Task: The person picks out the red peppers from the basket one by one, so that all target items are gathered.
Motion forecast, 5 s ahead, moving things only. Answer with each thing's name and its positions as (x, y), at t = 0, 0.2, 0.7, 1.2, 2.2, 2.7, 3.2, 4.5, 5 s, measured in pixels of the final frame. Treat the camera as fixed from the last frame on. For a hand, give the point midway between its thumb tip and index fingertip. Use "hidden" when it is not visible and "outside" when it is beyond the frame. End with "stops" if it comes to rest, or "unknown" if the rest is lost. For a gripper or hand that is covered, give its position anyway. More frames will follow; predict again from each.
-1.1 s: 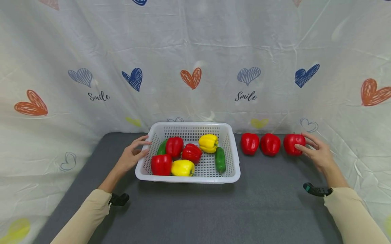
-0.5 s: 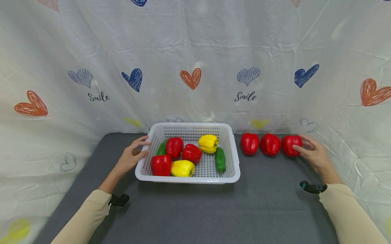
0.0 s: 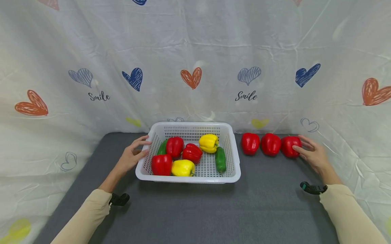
right hand: (295, 141) (298, 141) (305, 143) (303, 142) (272, 134) (257, 131) (243, 125) (197, 127) (187, 136)

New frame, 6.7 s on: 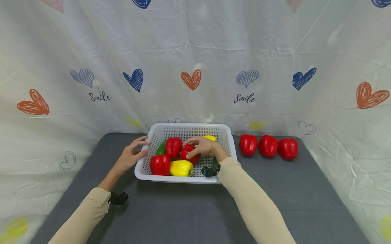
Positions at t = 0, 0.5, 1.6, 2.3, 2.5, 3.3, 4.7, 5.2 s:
red bell pepper: (190, 154) (189, 152) (195, 140) (203, 134) (206, 134) (225, 135) (249, 139) (255, 143)
right hand: (183, 152) (183, 149) (191, 136) (200, 131) (203, 132) (221, 132) (250, 133) (257, 139)

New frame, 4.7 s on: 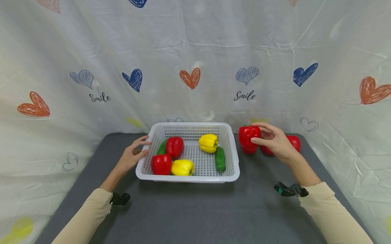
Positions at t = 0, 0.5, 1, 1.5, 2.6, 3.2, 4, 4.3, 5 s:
red bell pepper: (249, 137) (256, 141) (257, 150) (256, 161) stops
right hand: (251, 132) (258, 137) (259, 146) (258, 157) (256, 158) (263, 153) (256, 142) (249, 137) (226, 127)

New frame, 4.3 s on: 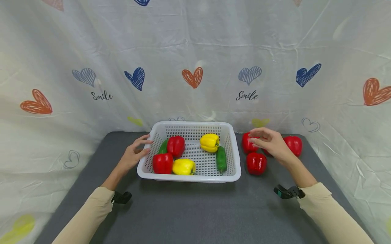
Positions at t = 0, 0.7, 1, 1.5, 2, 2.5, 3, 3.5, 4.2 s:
right hand: (250, 137) (227, 127) (216, 125) (199, 125) (188, 128) (180, 129) (175, 136) (171, 139) (174, 136)

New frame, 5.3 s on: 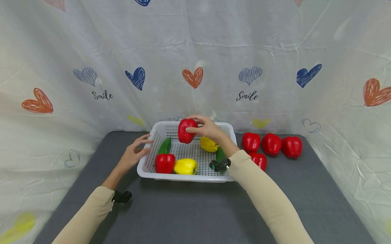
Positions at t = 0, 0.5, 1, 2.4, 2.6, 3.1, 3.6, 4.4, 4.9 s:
red bell pepper: (187, 131) (197, 132) (210, 134) (262, 142) (269, 146) (278, 155) (279, 164) stops
right hand: (185, 125) (194, 126) (208, 129) (262, 137) (271, 140) (282, 150) (283, 159) (280, 159) (285, 155)

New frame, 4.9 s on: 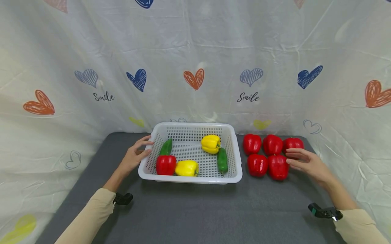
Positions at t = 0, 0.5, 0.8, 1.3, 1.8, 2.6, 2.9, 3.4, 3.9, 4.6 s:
right hand: (287, 156) (289, 147) (280, 145) (260, 137) (244, 133) (219, 133) (206, 133) (186, 135) (172, 141) (160, 151)

